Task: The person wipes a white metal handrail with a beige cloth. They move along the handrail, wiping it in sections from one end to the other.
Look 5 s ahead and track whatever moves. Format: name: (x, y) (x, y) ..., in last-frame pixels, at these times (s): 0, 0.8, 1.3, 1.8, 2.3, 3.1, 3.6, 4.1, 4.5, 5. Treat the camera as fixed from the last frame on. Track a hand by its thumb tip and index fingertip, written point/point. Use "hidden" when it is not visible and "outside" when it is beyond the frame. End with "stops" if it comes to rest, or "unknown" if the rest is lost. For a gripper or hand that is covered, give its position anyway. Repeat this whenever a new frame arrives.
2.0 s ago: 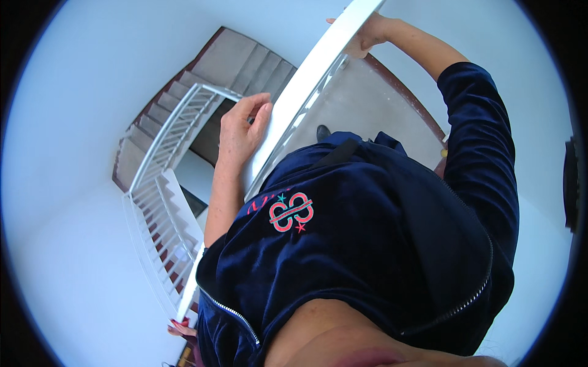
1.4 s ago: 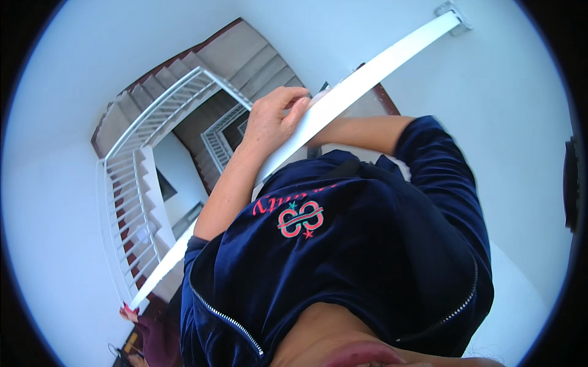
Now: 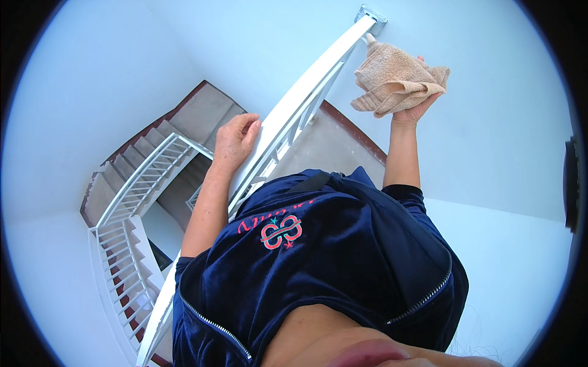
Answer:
beige cloth: (397, 81) (350, 83) (380, 110) (404, 55) (378, 35) (363, 41) (363, 42) (323, 85) (290, 135) (250, 196)
left hand: (259, 123)/(256, 116) (367, 159)/(344, 75) (360, 136)/(368, 98) (380, 55)/(385, 21) (385, 48)/(367, 29) (386, 43)/(373, 27) (383, 48)/(371, 34) (357, 83)/(338, 65) (326, 124)/(289, 91) (285, 181)/(239, 146)
right hand: (443, 92)/(417, 61) (391, 79)/(350, 47) (397, 128)/(384, 78) (414, 47)/(409, 33) (384, 13)/(380, 1) (390, 28)/(375, 11) (386, 45)/(363, 16) (360, 81)/(338, 60) (327, 118)/(305, 98) (290, 173)/(261, 156)

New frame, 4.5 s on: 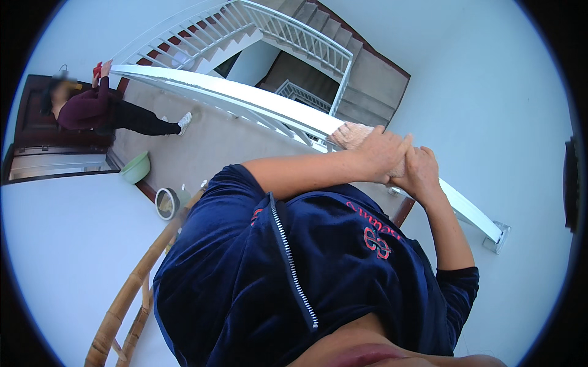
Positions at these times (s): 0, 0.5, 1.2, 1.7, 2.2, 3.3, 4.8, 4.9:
beige cloth: (369, 145) (310, 118) (313, 118) (406, 164) (292, 108) (416, 167) (291, 111) (288, 109)
left hand: (385, 176)/(407, 136) (328, 146)/(350, 100) (316, 133)/(342, 104) (412, 190)/(429, 166) (290, 125)/(310, 93) (419, 196)/(436, 171) (282, 135)/(300, 92) (273, 130)/(297, 94)
right hand: (391, 177)/(405, 153) (336, 150)/(346, 122) (456, 181)/(460, 171) (463, 184)/(463, 180) (466, 185)/(463, 181) (465, 184)/(466, 173) (468, 187)/(466, 179) (468, 186)/(466, 179)

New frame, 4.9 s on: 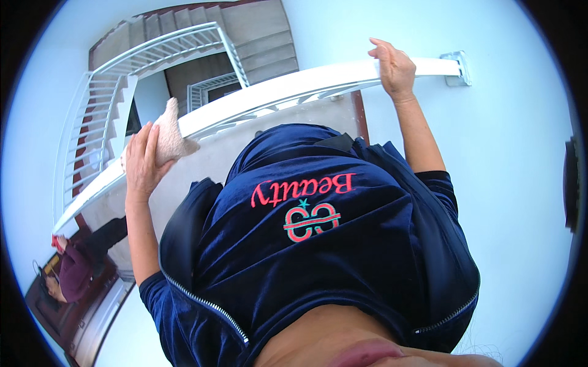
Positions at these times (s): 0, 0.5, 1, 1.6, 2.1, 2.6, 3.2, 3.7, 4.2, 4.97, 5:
beige cloth: (165, 138) (244, 100) (331, 67) (423, 65) (428, 62) (414, 82) (396, 86) (391, 91) (357, 84) (199, 136) (198, 136)
left hand: (173, 161)/(157, 123) (252, 114)/(255, 70) (335, 85)/(339, 55) (266, 68)/(256, 68) (270, 67)/(261, 69) (273, 67)/(263, 69) (268, 68)/(260, 70) (273, 68)/(263, 68) (280, 66)/(268, 72) (290, 66)/(279, 75) (291, 66)/(280, 73)
right hand: (377, 46)/(371, 40) (370, 53)/(370, 41) (335, 68)/(340, 42) (443, 57)/(441, 46) (433, 64)/(450, 71) (408, 77)/(417, 71) (413, 72)/(412, 66) (403, 87)/(402, 77) (349, 82)/(341, 68) (209, 118)/(201, 110) (209, 118)/(200, 110)

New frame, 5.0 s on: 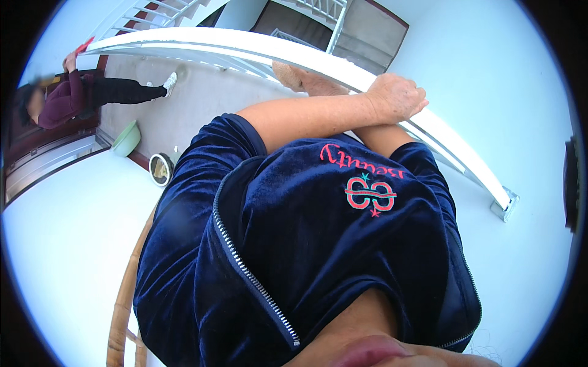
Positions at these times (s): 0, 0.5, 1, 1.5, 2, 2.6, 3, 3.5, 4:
beige cloth: (294, 77) (328, 90) (442, 207) (458, 179) (405, 130) (455, 218) (440, 133) (486, 190) (497, 193)
left hand: (425, 105)/(411, 101) (419, 142)/(417, 115) (421, 142)/(420, 120) (414, 131)/(413, 107) (426, 118)/(438, 93) (382, 116)/(408, 90) (385, 117)/(409, 90) (386, 128)/(407, 105) (413, 143)/(423, 121)
right hand: (317, 73)/(315, 60) (366, 97)/(364, 82) (457, 225)/(464, 210) (477, 186)/(480, 170) (436, 125)/(431, 109) (468, 212)/(474, 206) (447, 133)/(461, 135) (503, 198)/(505, 193) (498, 208)/(507, 187)

